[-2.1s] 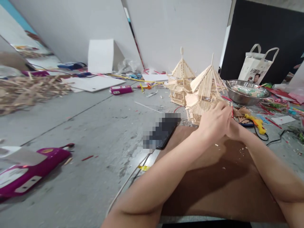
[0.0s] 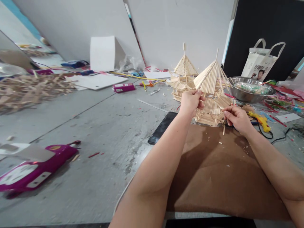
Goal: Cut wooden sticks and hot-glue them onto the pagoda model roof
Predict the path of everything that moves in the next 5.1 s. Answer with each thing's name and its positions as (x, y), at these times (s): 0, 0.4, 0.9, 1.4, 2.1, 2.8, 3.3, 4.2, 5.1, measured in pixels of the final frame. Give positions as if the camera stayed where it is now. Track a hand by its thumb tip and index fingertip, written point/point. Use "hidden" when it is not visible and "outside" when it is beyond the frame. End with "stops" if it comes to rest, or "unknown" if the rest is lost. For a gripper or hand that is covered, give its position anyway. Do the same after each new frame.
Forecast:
blue cutting pliers: (242, 129) (242, 129) (242, 129) (242, 129) (239, 125) (242, 124) (255, 117) (266, 111) (242, 123)
short wooden stick: (205, 97) (203, 97) (226, 89) (242, 120) (236, 115) (234, 116) (238, 120) (244, 126) (232, 120)
left hand: (200, 91)/(203, 94) (199, 92)/(201, 96) (223, 94)/(222, 100) (239, 122)/(237, 126) (239, 116)/(239, 121) (235, 114)/(238, 118) (240, 123)/(236, 129) (245, 129)/(241, 136) (233, 125)/(237, 126)
right hand: (222, 112)/(223, 112) (227, 108)/(228, 109) (242, 127)/(245, 127) (246, 121)/(245, 121) (239, 126)/(240, 127) (241, 127)/(241, 125) (259, 126)/(256, 116) (258, 120)/(245, 114) (245, 133)/(241, 119)

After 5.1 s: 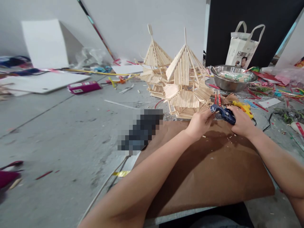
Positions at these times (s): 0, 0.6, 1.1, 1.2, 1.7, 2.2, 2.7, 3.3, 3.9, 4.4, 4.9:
blue cutting pliers: (226, 114) (231, 109) (231, 106) (228, 109) (224, 113) (224, 114) (224, 114) (229, 112) (228, 113) (227, 114) (221, 120)
short wooden stick: (213, 113) (220, 115) (218, 112) (216, 109) (216, 110) (215, 111) (215, 113) (162, 72) (176, 92) (178, 89) (179, 90)
left hand: (214, 117)/(218, 118) (222, 113)/(216, 115) (217, 114)/(218, 117) (215, 112)/(217, 113) (213, 113)/(218, 113) (214, 114)/(218, 114) (216, 115)/(217, 118) (164, 73)/(166, 68) (171, 84)/(172, 87) (173, 82)/(175, 87) (173, 80)/(175, 87)
right hand: (228, 124)/(224, 110) (220, 120)/(221, 118) (225, 118)/(225, 112) (228, 119)/(226, 108) (227, 122)/(224, 110) (228, 122)/(225, 112) (227, 122)/(225, 116) (228, 118)/(228, 110) (228, 119)/(227, 111) (227, 120)/(227, 113) (224, 124)/(223, 118)

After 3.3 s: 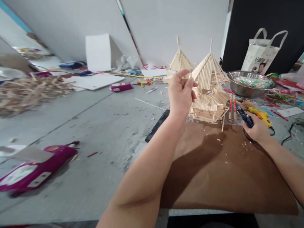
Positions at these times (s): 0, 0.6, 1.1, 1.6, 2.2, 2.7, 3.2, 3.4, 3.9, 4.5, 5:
blue cutting pliers: (245, 117) (244, 118) (243, 119) (237, 124) (232, 130) (238, 135) stops
yellow hot glue gun: (260, 115) (260, 115) (260, 115) (260, 115) (260, 115) (256, 112) (267, 109) (274, 91) (225, 73) (213, 74) (212, 73)
short wooden stick: (189, 77) (198, 95) (199, 93) (200, 93) (199, 92) (197, 93) (194, 91) (193, 88) (195, 81) stops
left hand: (191, 78)/(193, 74) (194, 87)/(195, 90) (195, 86)/(197, 91) (196, 84)/(197, 90) (195, 84)/(197, 90) (194, 85)/(195, 90) (190, 82)/(190, 89) (192, 84)/(192, 88) (191, 86)/(192, 91) stops
right hand: (244, 123)/(244, 115) (243, 124)/(242, 116) (242, 125)/(242, 118) (239, 129)/(238, 122) (232, 137)/(234, 126) (256, 112)/(259, 114) (265, 114)/(269, 116) (275, 93)/(276, 95) (219, 87)/(225, 89) (207, 85)/(214, 83) (207, 85)/(214, 82)

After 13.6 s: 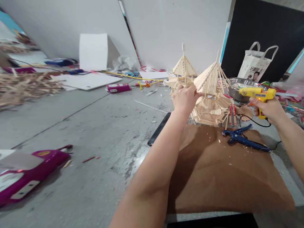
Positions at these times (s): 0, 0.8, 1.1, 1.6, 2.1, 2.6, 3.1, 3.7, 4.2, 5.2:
yellow hot glue gun: (259, 95) (259, 120) (256, 122) stops
left hand: (201, 93)/(196, 96) (202, 94)/(201, 85) (202, 92)/(201, 86) (203, 93)/(202, 86) (203, 92)/(202, 87) (203, 92)/(203, 87) (201, 92)/(202, 86) (202, 93)/(202, 87) (201, 91)/(201, 87) (233, 118)/(230, 120)
right hand: (249, 99)/(252, 100) (257, 115)/(257, 121) (254, 113)/(262, 117) (221, 59)/(224, 60) (208, 66)/(211, 64) (208, 68)/(211, 64) (207, 69)/(212, 64) (208, 69)/(212, 64) (207, 69)/(211, 65) (230, 122)/(228, 122)

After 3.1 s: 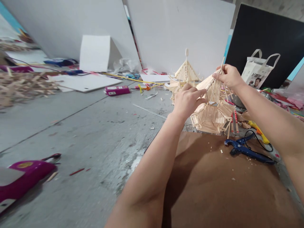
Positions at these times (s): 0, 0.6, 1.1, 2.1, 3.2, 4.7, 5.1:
left hand: (204, 99)/(206, 93) (206, 100)/(205, 94) (204, 98)/(204, 94) (239, 129)/(235, 130) (222, 149)/(222, 150) (239, 157)/(233, 158) (236, 159)/(230, 159)
right hand: (212, 75)/(216, 71) (212, 76)/(217, 71) (211, 76)/(215, 71) (233, 130)/(230, 130) (229, 130)/(228, 132) (246, 123)/(245, 123) (247, 124)/(244, 125)

